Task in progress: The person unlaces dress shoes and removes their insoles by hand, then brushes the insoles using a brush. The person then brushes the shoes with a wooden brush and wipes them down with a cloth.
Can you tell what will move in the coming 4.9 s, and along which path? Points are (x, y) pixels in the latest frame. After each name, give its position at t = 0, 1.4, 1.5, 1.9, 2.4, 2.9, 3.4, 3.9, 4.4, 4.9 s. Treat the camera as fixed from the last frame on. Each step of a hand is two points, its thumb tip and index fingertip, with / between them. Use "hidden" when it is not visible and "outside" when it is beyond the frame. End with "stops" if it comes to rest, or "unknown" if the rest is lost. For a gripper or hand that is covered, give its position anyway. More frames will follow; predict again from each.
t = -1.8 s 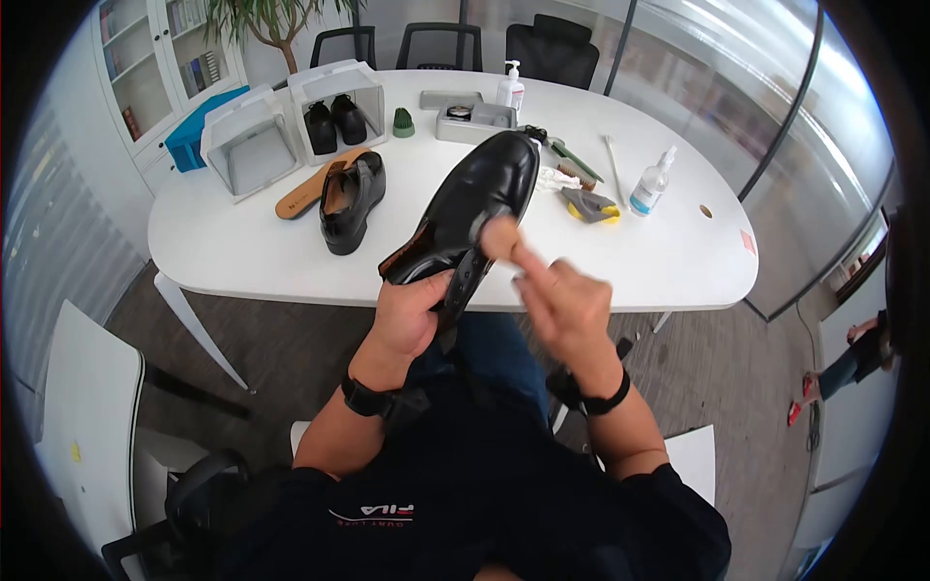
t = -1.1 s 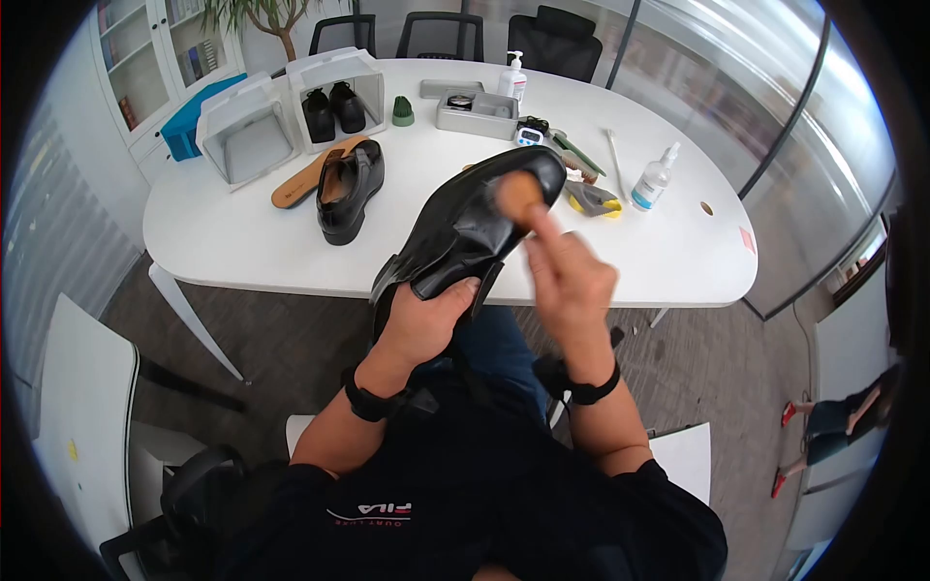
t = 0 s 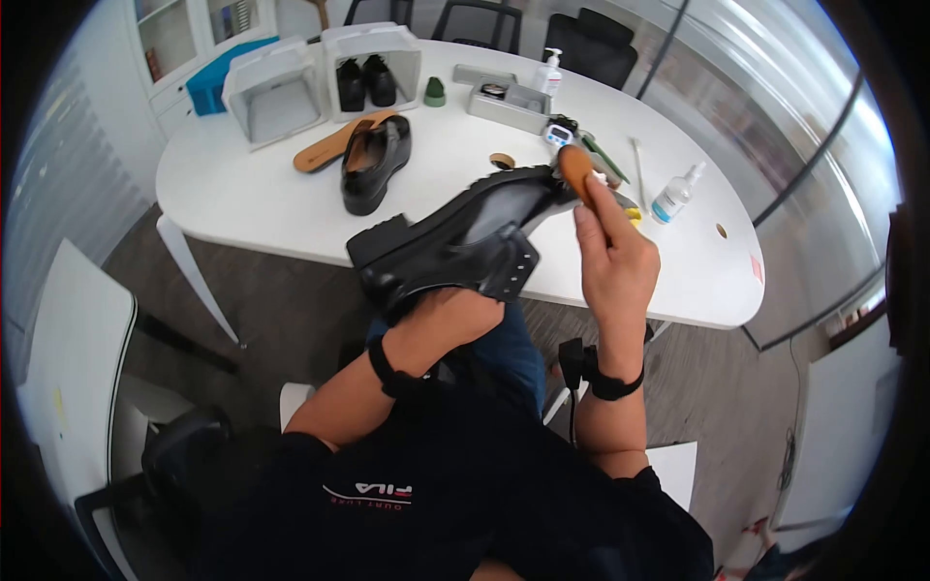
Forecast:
black leather dress shoe: (453, 244) (503, 214) (508, 210) (454, 180) (343, 132) (454, 151) (465, 92) (462, 97) (461, 105) (460, 110)
small wooden shoe brush: (580, 177) (545, 213) (552, 207) (488, 283) (512, 212) (552, 182) (548, 115) (523, 100) stops
gray polishing cloth: (623, 200) (623, 200) (623, 200) (623, 200) (623, 200) (623, 200) (623, 200) (613, 200) (603, 199) (615, 205)
left hand: (499, 274)/(517, 251) (491, 252)/(501, 220) (481, 238)/(494, 215) (392, 180)/(428, 155) (273, 132)/(302, 91) (422, 131)/(446, 124) (434, 102)/(451, 91) (427, 116)/(445, 105) stops
right hand: (573, 214)/(588, 183) (544, 248)/(558, 214) (550, 242)/(567, 210) (493, 311)/(504, 280) (509, 237)/(516, 221) (554, 174)/(544, 181) (548, 111)/(544, 114) (542, 93)/(536, 101) (590, 166)/(596, 163) (624, 182)/(623, 180)

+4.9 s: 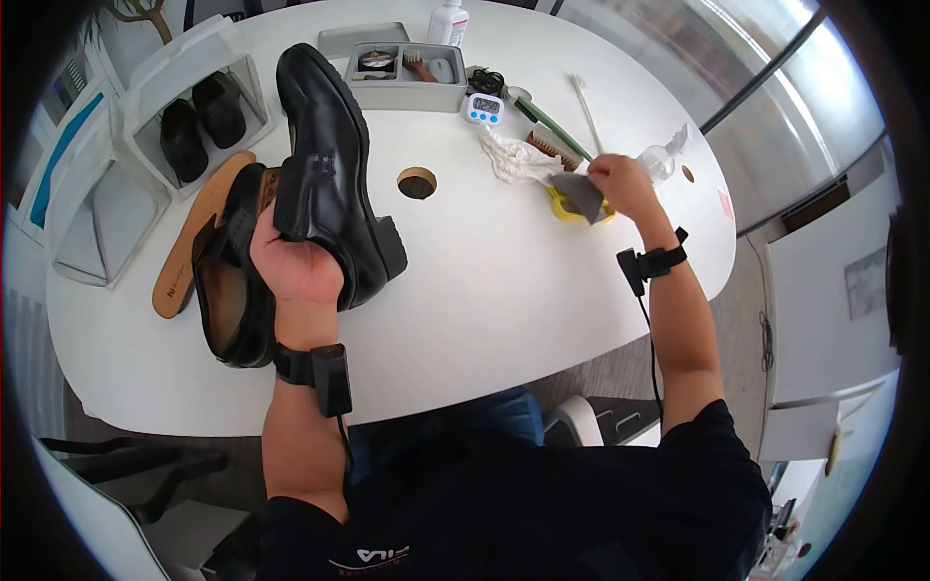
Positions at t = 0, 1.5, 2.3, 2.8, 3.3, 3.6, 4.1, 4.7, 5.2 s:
black leather dress shoe: (331, 177) (417, 139) (417, 139) (417, 139) (417, 139) (417, 139) (401, 175) (394, 171) (433, 76)
gray polishing cloth: (580, 195) (530, 191) (452, 212) (454, 227) (470, 247) (508, 203) (498, 220) (493, 220) (499, 207)
left hand: (278, 199)/(300, 165) (539, 231)/(526, 170) (492, 162)/(483, 184) (482, 143)/(477, 174) (490, 188)/(479, 195) (412, 174)/(393, 175) (416, 197)/(371, 220) (362, 127)/(368, 136) (285, 102)/(351, 55)
right hand: (595, 175)/(592, 169) (568, 153)/(562, 145) (497, 213)/(484, 179) (496, 212)/(484, 186) (505, 232)/(479, 234) (528, 169)/(502, 171) (512, 175)/(499, 181) (506, 179)/(497, 182) (531, 165)/(503, 162)

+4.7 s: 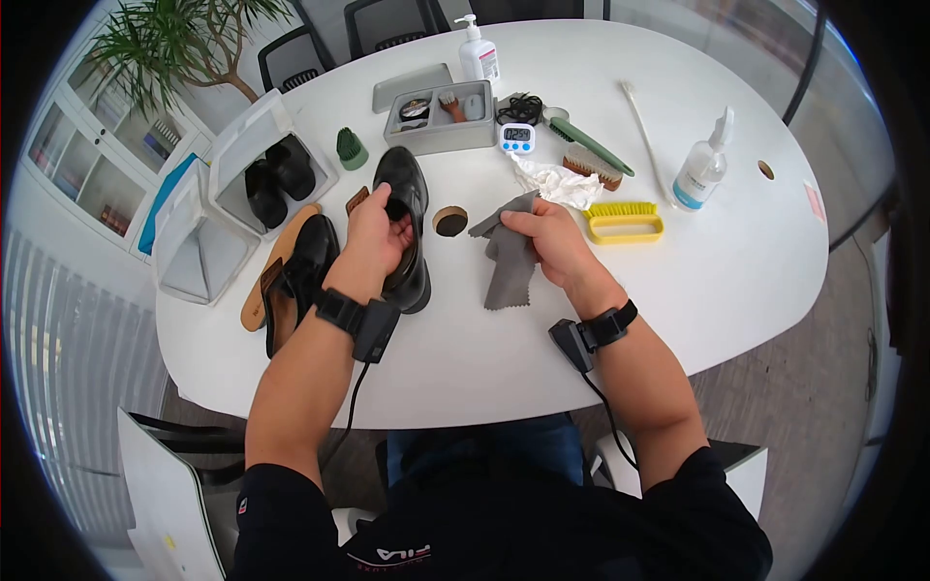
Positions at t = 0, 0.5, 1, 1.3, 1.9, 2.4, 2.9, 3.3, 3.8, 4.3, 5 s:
black leather dress shoe: (404, 218) (341, 159) (270, 126) (260, 125) (351, 114) (319, 93) (292, 127) (305, 130) (310, 129) (320, 102) (294, 116)
gray polishing cloth: (510, 253) (513, 239) (483, 228) (395, 167) (397, 149) (357, 152) (398, 120) (403, 191) (391, 133) (350, 147) (345, 170)
left hand: (381, 181)/(392, 187) (269, 195)/(318, 144) (242, 142)/(282, 106) (242, 134)/(290, 104) (309, 124)/(372, 125) (279, 133)/(361, 109) (266, 131)/(341, 112) (299, 120)/(361, 140) (298, 124)/(358, 137) (294, 128)/(353, 125) (256, 130)/(321, 105)
right hand: (505, 212)/(501, 215) (530, 194)/(507, 194) (510, 189)/(491, 194) (378, 146)/(425, 174) (377, 159)/(388, 151) (346, 212)/(346, 180) (370, 181)/(372, 158) (400, 123)/(403, 129) (388, 166)/(368, 144) (361, 203)/(330, 179) (365, 212)/(336, 197)

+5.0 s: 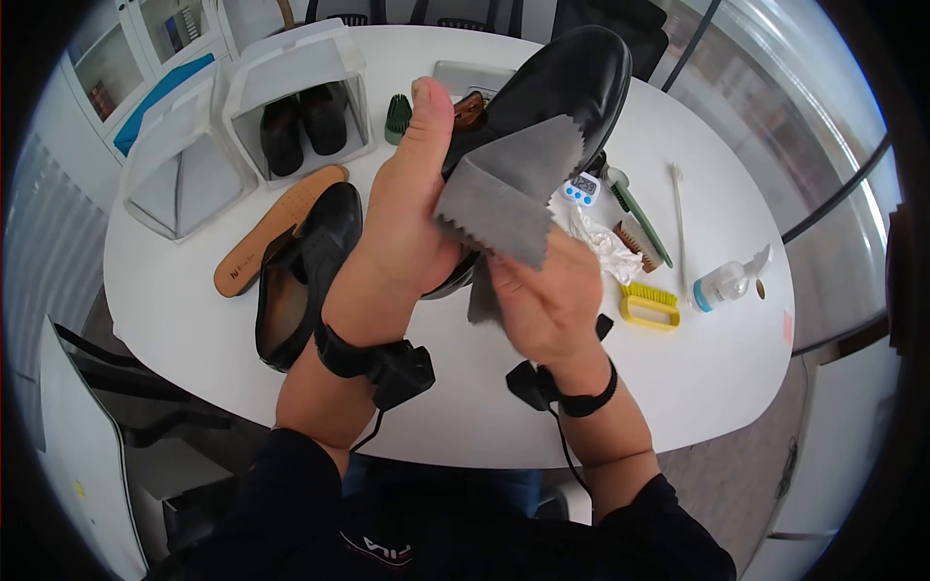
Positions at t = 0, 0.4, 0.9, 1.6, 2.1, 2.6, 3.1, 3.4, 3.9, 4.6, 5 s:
black leather dress shoe: (535, 105) (518, 117) (541, 100) (524, 103) (516, 142) (532, 102) (497, 131) (515, 110) (512, 131) (512, 145) (495, 114)
gray polishing cloth: (509, 192) (545, 178) (535, 182) (523, 199) (566, 197) (520, 196) (528, 201) (503, 215) (543, 179) (560, 171) (567, 188)
left hand: (422, 70)/(510, 90) (428, 75)/(503, 110) (444, 84)/(514, 148) (442, 70)/(507, 126) (461, 79)/(509, 152) (467, 84)/(511, 163) (431, 87)/(477, 99) (436, 95)/(482, 103) (443, 92)/(486, 106) (457, 91)/(520, 143) (464, 104)/(526, 144)
right hand: (509, 254)/(486, 223) (535, 229)/(522, 190) (525, 246)/(498, 213) (525, 237)/(518, 212) (552, 218)/(540, 198) (506, 247)/(497, 221) (532, 213)/(517, 189) (514, 235)/(497, 215) (528, 224)/(521, 190) (534, 229)/(519, 188) (548, 235)/(521, 195)

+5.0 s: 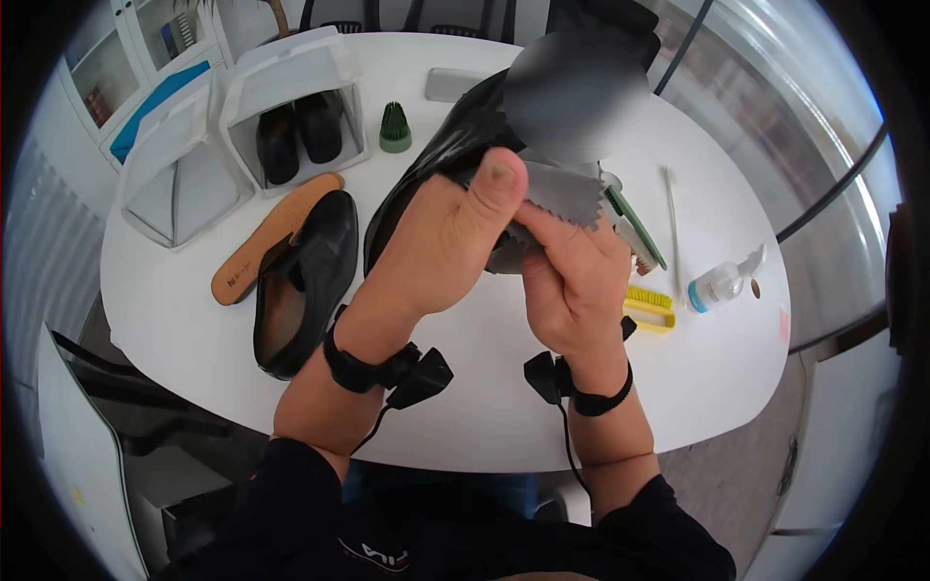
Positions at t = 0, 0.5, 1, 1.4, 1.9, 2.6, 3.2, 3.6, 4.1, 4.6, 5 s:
black leather dress shoe: (487, 123) (487, 106) (446, 124) (462, 147) (455, 164) (466, 146) (471, 131) (465, 128) (488, 155) (437, 131) (446, 146)
gray polishing cloth: (558, 195) (523, 206) (485, 210) (557, 214) (613, 214) (513, 189) (474, 204) (463, 221) (486, 229) (484, 203) (493, 222)
left hand: (456, 115)/(518, 152) (354, 93)/(481, 74) (338, 95)/(439, 65) (413, 90)/(489, 88) (433, 109)/(479, 113) (408, 98)/(494, 103) (378, 111)/(493, 101) (356, 120)/(458, 107) (360, 127)/(486, 122) (298, 109)/(423, 75) (336, 101)/(453, 80)
right hand: (541, 241)/(513, 202) (539, 238)/(526, 213) (526, 246)/(497, 210) (598, 187)/(602, 173) (639, 157)/(612, 175) (479, 246)/(491, 227) (425, 322)/(469, 233) (431, 307)/(470, 213) (440, 316)/(465, 224) (447, 267)/(472, 222) (476, 257)/(490, 243)

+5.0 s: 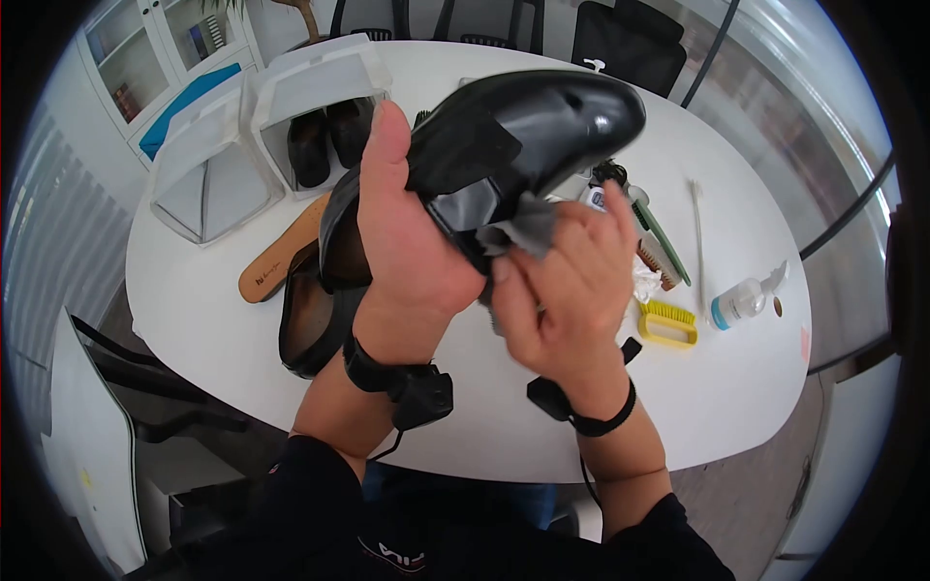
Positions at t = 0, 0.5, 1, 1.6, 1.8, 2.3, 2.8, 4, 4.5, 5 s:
black leather dress shoe: (480, 157) (526, 170) (496, 147) (500, 158) (496, 157) (537, 177) (547, 182) (532, 157) (505, 146) (494, 149)
gray polishing cloth: (523, 232) (523, 223) (530, 209) (500, 238) (519, 235) (515, 332) (528, 353) hidden (498, 203) (499, 241)
left hand: (374, 109)/(487, 93) (444, 123)/(556, 132) (393, 106)/(513, 95) (421, 112)/(509, 108) (420, 115)/(511, 108) (452, 131)/(563, 132) (511, 140)/(587, 161) (455, 126)/(560, 129) (408, 109)/(509, 107) (415, 112)/(489, 98)
right hand: (506, 266)/(520, 253) (522, 250)/(535, 220) (520, 261)/(518, 243) (502, 268)/(505, 247) (523, 248)/(528, 222) (553, 230)/(560, 207) (540, 242)/(538, 216) (507, 262)/(518, 212) (505, 287)/(483, 252) (525, 278)/(518, 255)

